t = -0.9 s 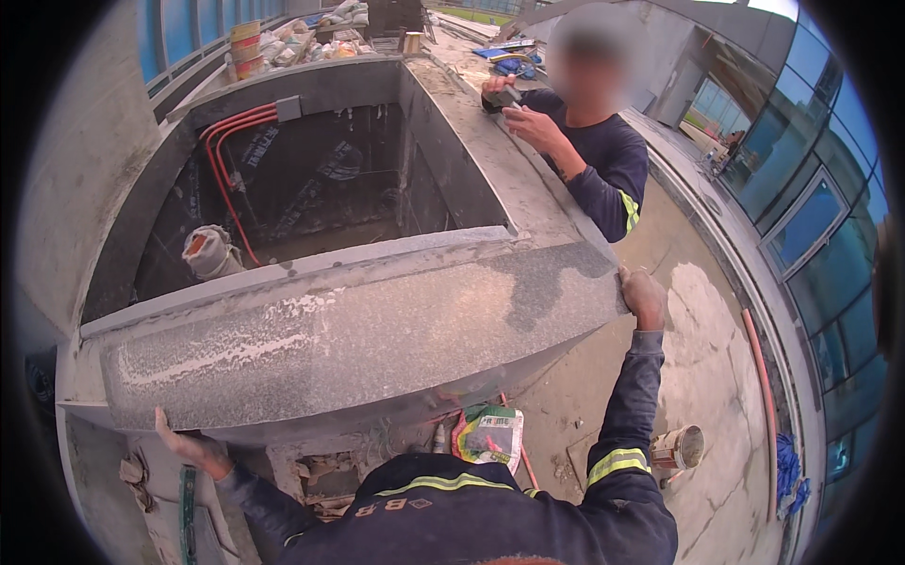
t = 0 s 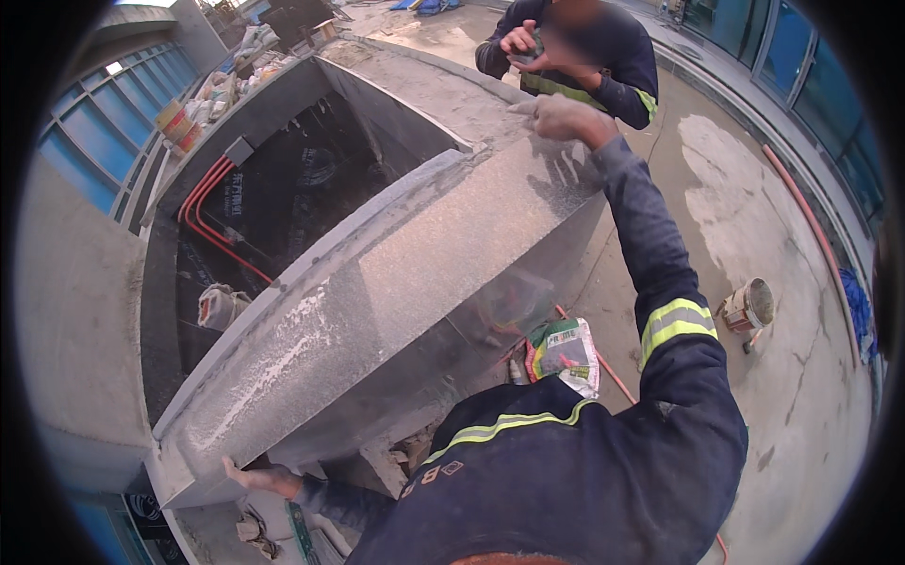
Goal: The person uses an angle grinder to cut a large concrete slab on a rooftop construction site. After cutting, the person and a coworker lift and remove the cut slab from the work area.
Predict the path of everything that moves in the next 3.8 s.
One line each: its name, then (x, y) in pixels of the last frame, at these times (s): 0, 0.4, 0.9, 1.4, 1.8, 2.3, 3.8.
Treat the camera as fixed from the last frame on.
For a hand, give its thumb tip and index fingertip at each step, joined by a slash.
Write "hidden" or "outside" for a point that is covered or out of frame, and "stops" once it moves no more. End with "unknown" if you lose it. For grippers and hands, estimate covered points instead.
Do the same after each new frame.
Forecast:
left hand: (222, 459)/(223, 440) (223, 453)/(225, 434) (228, 455)/(232, 440) (232, 471)/(237, 456) (241, 473)/(238, 461) (247, 477)/(259, 451) outside
right hand: (523, 126)/(510, 108) (583, 71)/(589, 83) (521, 23)/(532, 31) (478, 46)/(490, 64) (504, 57)/(526, 84) (405, 33)/outside (395, 215)/(374, 144)

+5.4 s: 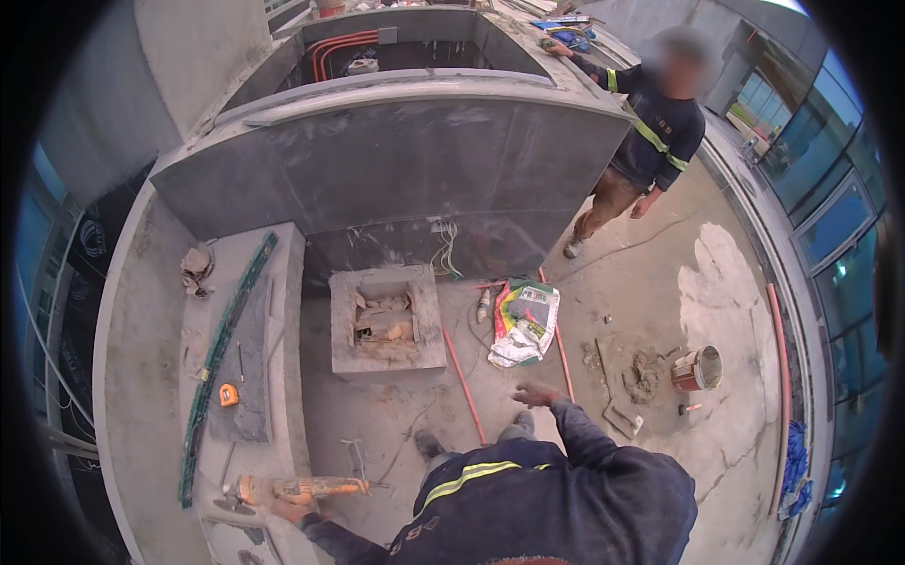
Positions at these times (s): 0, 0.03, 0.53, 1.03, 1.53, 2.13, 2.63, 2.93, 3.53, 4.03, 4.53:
orange and grey angle grinder: (287, 490) (290, 484) (473, 346) (676, 221) (739, 213) (732, 155) (740, 143) (731, 130) (706, 107) (691, 113) (658, 82)
left hand: (261, 479)/(263, 475) (266, 472)/(269, 468) (438, 350)/(445, 300) (710, 236)/(712, 185) (717, 231)/(718, 205) (725, 184)/(722, 170) (743, 160)/(739, 145) (736, 145)/(722, 128) (697, 125)/(678, 110) (679, 123)/(660, 115) (643, 83)/(634, 81)
right hand: (509, 396)/(514, 390) (504, 394)/(509, 385) (534, 429)/(512, 400) (638, 364)/(641, 323) (690, 292)/(678, 276) (707, 224)/(698, 216) (719, 182)/(708, 180) (712, 163)/(707, 164) (689, 125)/(672, 110) (649, 90)/(625, 82) (660, 105)/(644, 101)

